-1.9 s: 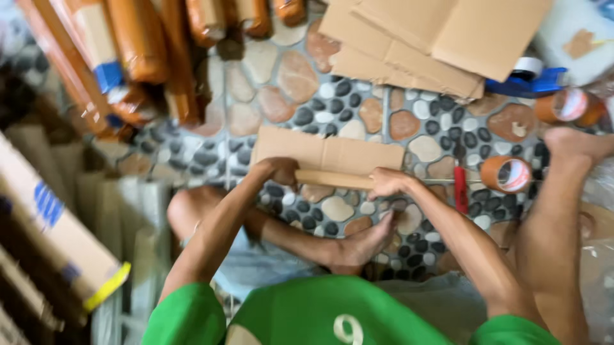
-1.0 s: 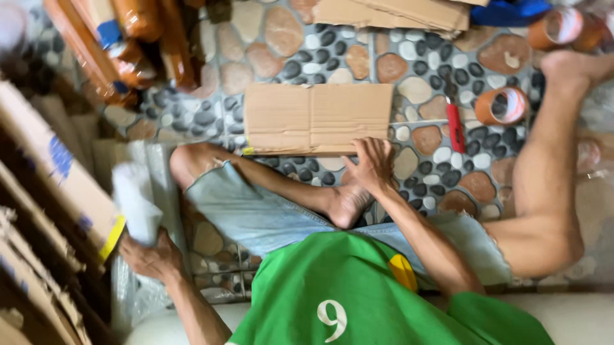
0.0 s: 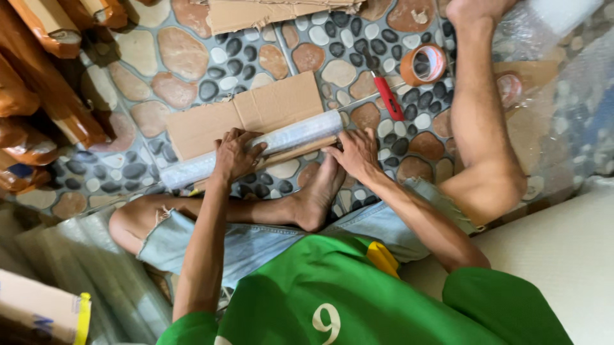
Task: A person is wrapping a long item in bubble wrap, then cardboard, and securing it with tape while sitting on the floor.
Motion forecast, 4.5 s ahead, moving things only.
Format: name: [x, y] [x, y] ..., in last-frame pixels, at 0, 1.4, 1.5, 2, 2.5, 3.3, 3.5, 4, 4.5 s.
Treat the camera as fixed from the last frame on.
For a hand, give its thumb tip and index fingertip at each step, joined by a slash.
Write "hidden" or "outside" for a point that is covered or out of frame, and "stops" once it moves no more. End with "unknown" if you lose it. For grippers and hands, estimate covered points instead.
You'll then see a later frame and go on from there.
cardboard wrapping sheet with yellow edge and blue print: [249, 123] [250, 132] [248, 132] [244, 134] [250, 136] [246, 132] [249, 137] [253, 136] [243, 113]
bubble-wrapped long item: [252, 149] [262, 155] [259, 154] [254, 144] [249, 145] [243, 135] [249, 138] [253, 137] [241, 115]
orange packing tape roll: [423, 64] [423, 64] [423, 64] [423, 64] [423, 64] [423, 64] [423, 64] [423, 64] [381, 81]
left hand: [269, 151]/[262, 139] [288, 154]/[281, 145] [287, 154]/[279, 144] [269, 134]/[260, 122] [268, 166]/[252, 137] [267, 158]/[247, 118] [268, 156]/[249, 124] [256, 150]/[248, 131] [256, 134]/[235, 108]
right hand: [326, 156]/[341, 146] [304, 144]/[311, 139] [302, 144]/[310, 138] [289, 150]/[281, 122] [284, 155]/[291, 129] [267, 152]/[274, 120] [272, 146]/[280, 128] [271, 151]/[272, 118] [370, 95]/[381, 98]

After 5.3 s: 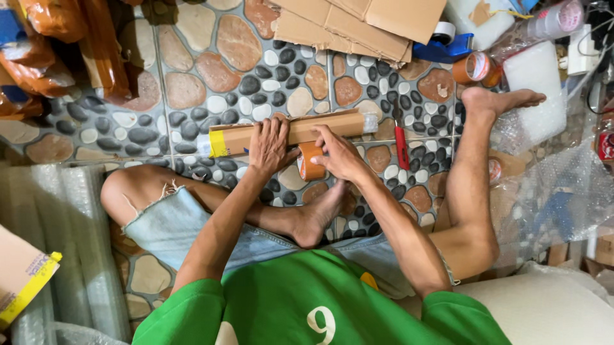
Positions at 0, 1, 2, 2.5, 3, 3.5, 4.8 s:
right hand: [316, 167]/[312, 135] [315, 167]/[321, 138] [320, 160]/[315, 143] [325, 165]/[324, 148] [317, 164]/[311, 151] [323, 203]/[321, 203] [303, 158]/[324, 158]

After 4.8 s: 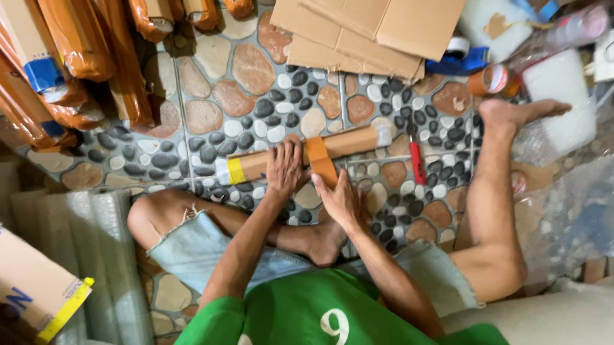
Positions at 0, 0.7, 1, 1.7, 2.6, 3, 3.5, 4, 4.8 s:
cardboard wrapping sheet with yellow edge and blue print: [303, 153] [339, 169] [330, 211] [270, 170] [270, 168] [349, 155] [240, 145] [235, 155] [284, 149]
bubble-wrapped long item: [303, 153] [339, 169] [330, 211] [270, 170] [270, 168] [353, 151] hidden hidden [279, 144]
orange packing tape roll: [329, 182] [366, 184] [361, 212] [300, 203] [365, 179] [417, 199] [358, 183] [338, 179] [330, 165]
left hand: [324, 174]/[297, 145] [323, 208]/[308, 202] [321, 214]/[332, 240] [287, 180]/[275, 164] [339, 197]/[346, 161] [376, 202]/[373, 122] [127, 134]/[164, 114] [295, 196]/[291, 162] [293, 159]/[258, 99]
right hand: [316, 182]/[337, 179] [360, 199]/[359, 189] [346, 232]/[346, 217] [294, 223]/[300, 210] [356, 182]/[365, 188] [416, 195]/[410, 191] [333, 188]/[354, 192] [318, 186]/[339, 190] [326, 148]/[336, 165]

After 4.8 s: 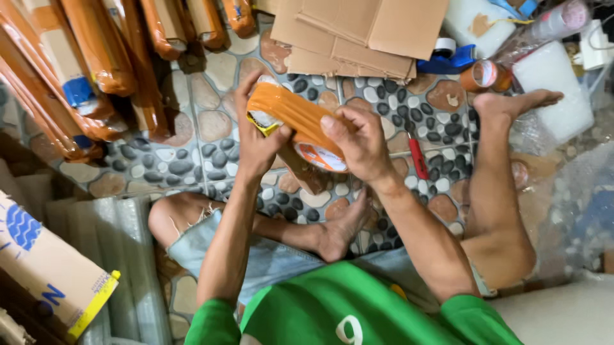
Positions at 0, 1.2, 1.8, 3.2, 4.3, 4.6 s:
cardboard wrapping sheet with yellow edge and blue print: [283, 139] [228, 159] [229, 166] [240, 154] [227, 152] [231, 164]
orange packing tape roll: [324, 149] [339, 182] [325, 181] [337, 182] [322, 181] [335, 179]
left hand: [292, 146]/[258, 96] [139, 130]/[131, 131] [312, 195]/[315, 161] [175, 120]/[160, 128] [138, 121]/[155, 111] [143, 144]/[148, 145]
right hand: [319, 132]/[330, 149] [319, 188]/[336, 191] [302, 187]/[318, 187] [312, 191]/[335, 189] [321, 192]/[309, 179] [314, 186]/[334, 184]

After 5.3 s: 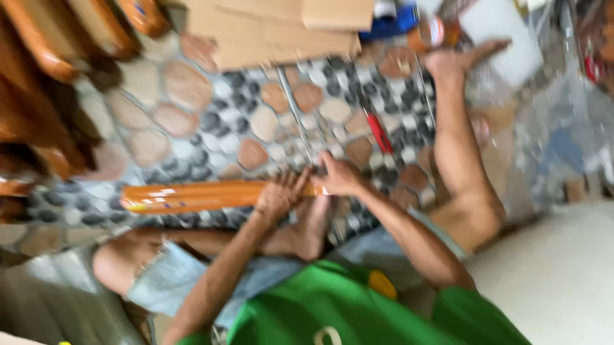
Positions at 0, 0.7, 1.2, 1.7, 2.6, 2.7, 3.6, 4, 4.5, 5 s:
cardboard wrapping sheet with yellow edge and blue print: [216, 196] [187, 202] [216, 159] [91, 123] outside outside outside stops
orange packing tape roll: [324, 186] [332, 187] [335, 186] [411, 115] stops
red-handled cutter: [376, 127] [311, 206] [362, 137] stops
small creased cardboard sheet: [321, 13] [321, 13] [321, 13] [321, 13] outside outside [256, 90] [259, 143] [257, 160] [249, 156]
left hand: [303, 201]/[312, 172] [277, 205]/[279, 201] [247, 175]/[257, 146] unknown
right hand: [312, 185]/[322, 171] [323, 216]/[311, 208] [339, 192]/[345, 181] [385, 117]/[393, 104] [328, 16]/[354, 2] [334, 16]/outside [305, 160]/[304, 144] [316, 148]/[327, 143] [293, 194]/[293, 186] [285, 186]/[287, 151]

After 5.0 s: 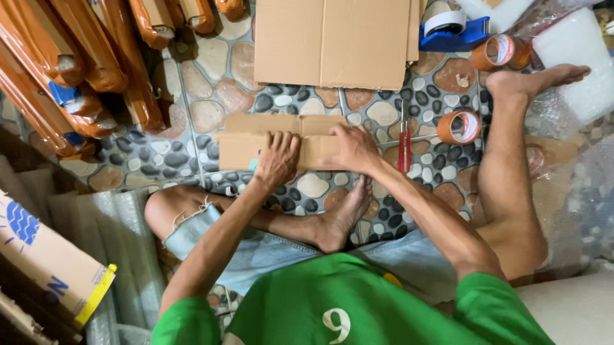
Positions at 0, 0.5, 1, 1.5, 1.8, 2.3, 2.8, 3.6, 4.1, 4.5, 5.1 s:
bubble-wrapped long item: hidden hidden hidden hidden hidden [134, 254] [134, 256] [143, 219] [155, 209] [161, 217] [288, 186]
bubble-wrapped long item: hidden hidden hidden hidden hidden hidden [110, 265] [118, 261] [133, 248] [137, 253] [177, 267]
bubble-wrapped long item: hidden hidden hidden hidden hidden hidden hidden hidden outside [33, 265] [105, 178]
left hand: [298, 166]/[298, 145] [292, 173]/[292, 166] [262, 169]/[261, 171] [267, 181]/[274, 163] [265, 187]/[251, 162] [83, 283]/[44, 314] outside outside [13, 312]/[2, 326] outside/[124, 340] [96, 240]/[71, 231]
right hand: [321, 176]/[329, 144] [336, 178]/[338, 174] [345, 168]/[348, 163] [336, 176]/[336, 169] [326, 176]/[327, 159] [281, 207]/[278, 195] [111, 274]/[148, 244] [135, 237]/[151, 193] [145, 232]/[166, 187] [152, 236]/[169, 191] [280, 180]/[299, 149]

